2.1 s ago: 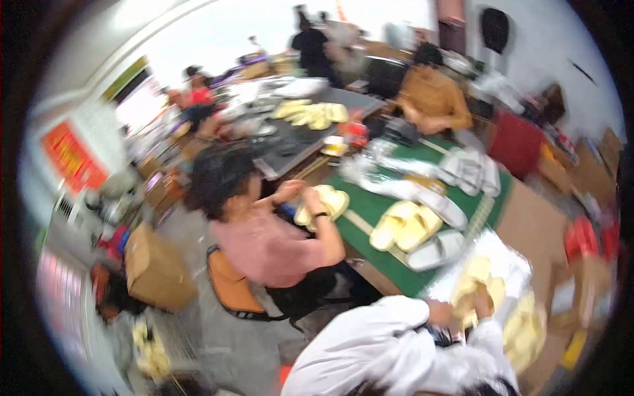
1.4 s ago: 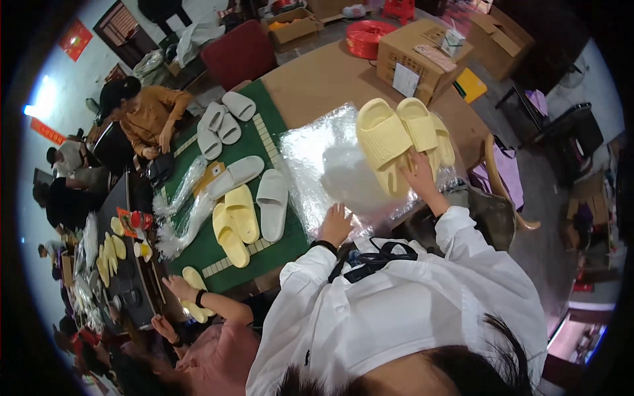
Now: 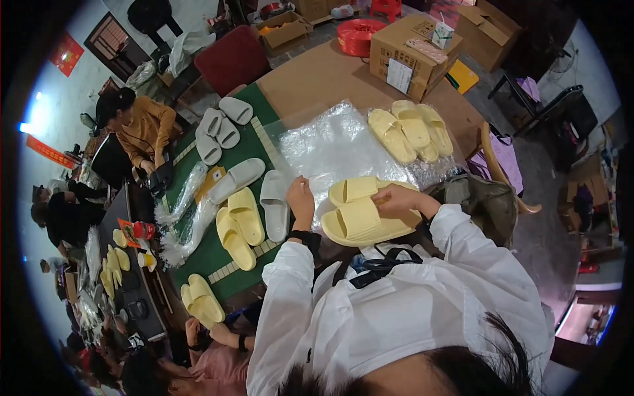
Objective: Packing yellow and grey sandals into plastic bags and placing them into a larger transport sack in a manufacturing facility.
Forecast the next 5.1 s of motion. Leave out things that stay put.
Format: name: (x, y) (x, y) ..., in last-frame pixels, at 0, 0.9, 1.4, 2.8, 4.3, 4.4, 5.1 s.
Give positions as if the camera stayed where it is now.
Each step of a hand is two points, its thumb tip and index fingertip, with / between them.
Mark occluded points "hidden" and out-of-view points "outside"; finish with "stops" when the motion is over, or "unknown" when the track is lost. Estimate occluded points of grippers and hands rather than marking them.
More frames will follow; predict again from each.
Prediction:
pair of yellow sandals: (369, 210) (371, 184) (361, 172) (353, 188) (388, 118) (389, 120) (408, 120)
clear plastic bag: (332, 163) (324, 163) (336, 166) (351, 177) (397, 130) (397, 129) (416, 131)
stack of bagged yellow sandals: (411, 132) (411, 132) (411, 132) (411, 132) (411, 132) (411, 132) (459, 122)
left hand: (307, 181)/(306, 180) (317, 191)/(318, 177) (347, 198)/(357, 182) (313, 141)/(321, 142) (365, 223)/(362, 212) (360, 227)/(357, 216) (356, 225)/(355, 215)
right hand: (379, 212)/(369, 204) (372, 200)/(367, 186) (363, 188)/(361, 170) (370, 193)/(374, 174) (427, 129)/(427, 131) (432, 129)/(433, 132) (449, 124)/(448, 124)

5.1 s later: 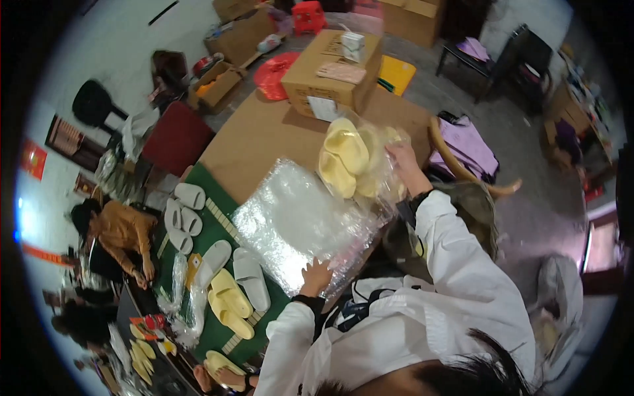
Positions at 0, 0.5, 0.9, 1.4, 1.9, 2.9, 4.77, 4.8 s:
pair of yellow sandals: (343, 157) (490, 207) (484, 247) (440, 205) (442, 213) (443, 217) hidden hidden
clear plastic bag: (355, 166) (495, 228) (484, 263) (437, 214) (437, 223) (440, 231) hidden hidden
stack of bagged yellow sandals: (380, 163) (509, 232) (497, 275) (456, 232) (456, 238) (453, 240) hidden hidden
grey-green woven sack: (466, 218) (466, 218) (449, 225) (458, 222) (471, 230) (451, 236) (424, 218) (424, 218)
left hand: (331, 272)/(328, 261) (395, 260)/(389, 249) (408, 246)/(405, 249) (396, 250)/(397, 242) (410, 259)/(411, 251) (403, 256)/(401, 248) (253, 303)/(240, 297) (254, 307)/(240, 299)
right hand: (387, 145)/(386, 145) (538, 232)/(543, 221) (514, 255)/(514, 251) (448, 227)/(448, 225) (431, 244)/(435, 243) (434, 270)/(436, 268) (253, 271)/(266, 300) (253, 276)/(270, 306)

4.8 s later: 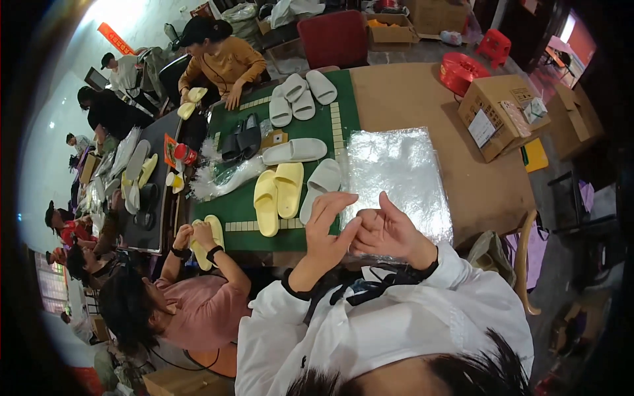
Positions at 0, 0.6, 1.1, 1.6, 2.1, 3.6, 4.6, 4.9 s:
pair of grey sandals: (309, 170) (309, 170) (309, 170) (315, 168) (311, 154) (398, 175) (410, 192) (415, 202)
left hand: (354, 217)/(353, 200) (343, 228)/(345, 215) (328, 202)/(326, 194) (330, 178)/(308, 173) (322, 161)/(321, 155) (391, 180)/(393, 165) (373, 249)/(384, 239) (370, 251)/(382, 240)
right hand: (383, 192)/(381, 229) (353, 214)/(354, 246) (347, 227)/(349, 235) (378, 243)/(379, 240) (387, 258)/(388, 255) (394, 197)/(402, 179) (422, 199)/(425, 192) (436, 210)/(444, 205)

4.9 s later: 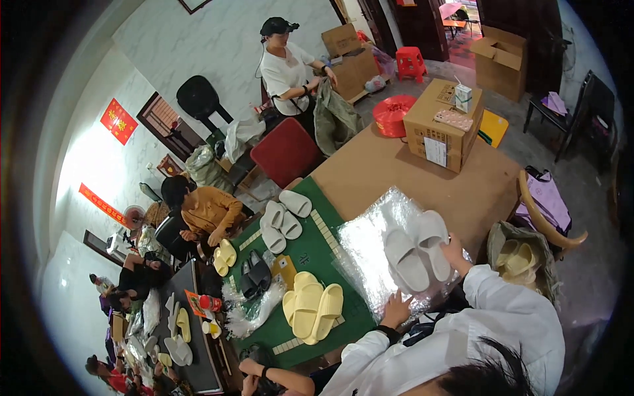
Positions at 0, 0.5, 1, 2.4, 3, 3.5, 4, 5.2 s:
pair of grey sandals: (418, 251) (412, 256) (410, 257) (430, 265) (419, 267) (410, 285) (419, 292) (419, 239)
clear plastic bag: (396, 252) (396, 252) (396, 252) (396, 252) (395, 251) (393, 248) (397, 248) (410, 246)
left hand: (408, 311)/(412, 296) (405, 310)/(410, 297) (405, 312)/(409, 298) (385, 286)/(386, 281) (399, 299)/(393, 285) (378, 278)/(381, 273) (378, 269)/(380, 266) (426, 287)/(435, 272)
right hand: (440, 245)/(445, 235) (430, 249)/(433, 240) (404, 270)/(405, 257) (435, 271)/(434, 257) (426, 275)/(421, 260) (423, 287)/(419, 280) (428, 286)/(427, 284) (418, 253)/(422, 239)

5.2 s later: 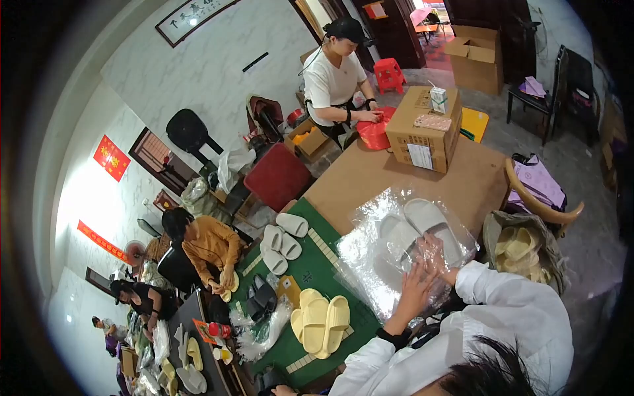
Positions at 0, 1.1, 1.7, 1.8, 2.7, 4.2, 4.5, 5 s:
pair of grey sandals: (416, 241) (410, 268) (400, 273) (397, 273) (397, 275) (399, 276) (425, 215) (443, 203)
clear plastic bag: (408, 247) (409, 273) (402, 276) (399, 276) (397, 272) (399, 276) (423, 215) (444, 206)
left hand: (429, 284)/(436, 269) (382, 285)/(385, 285) (367, 273)/(374, 275) (363, 274)/(371, 276) (364, 268)/(369, 267) (368, 278)/(365, 269) (399, 285)/(396, 277) (402, 308)/(400, 298)
right hand: (418, 254)/(420, 240) (422, 266)/(417, 249) (424, 262)/(427, 256) (424, 263)/(428, 262) (409, 264)/(405, 231) (425, 255)/(425, 253) (442, 192)/(442, 190) (451, 241)/(448, 234)

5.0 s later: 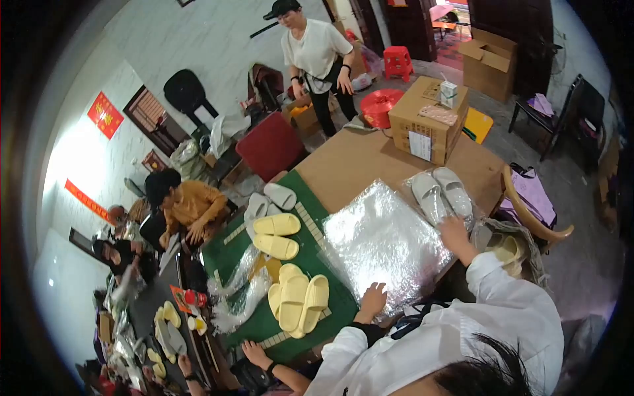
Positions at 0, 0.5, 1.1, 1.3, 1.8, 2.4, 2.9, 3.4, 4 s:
pair of yellow sandals: (303, 303) (303, 303) (303, 303) (317, 296) (320, 292) (331, 229) (401, 216) (390, 244) (401, 249)
pair of black sandals: (250, 374) (250, 374) (250, 374) (250, 374) (311, 262) (312, 277) stops
left hand: (384, 293)/(384, 283) (372, 295)/(369, 286) (338, 295)/(316, 293) (331, 292)/(307, 288) (311, 281)/(282, 287) (336, 233)/(303, 235) (394, 229)/(371, 213) (396, 263)/(391, 252) (398, 261)/(397, 254)
right hand: (444, 235)/(442, 228) (407, 283)/(401, 276) (408, 286)/(404, 274) (409, 284)/(403, 272) (408, 284)/(404, 279) (394, 285)/(389, 254) (411, 231)/(407, 222) (415, 234)/(402, 234) (429, 233)/(429, 218)

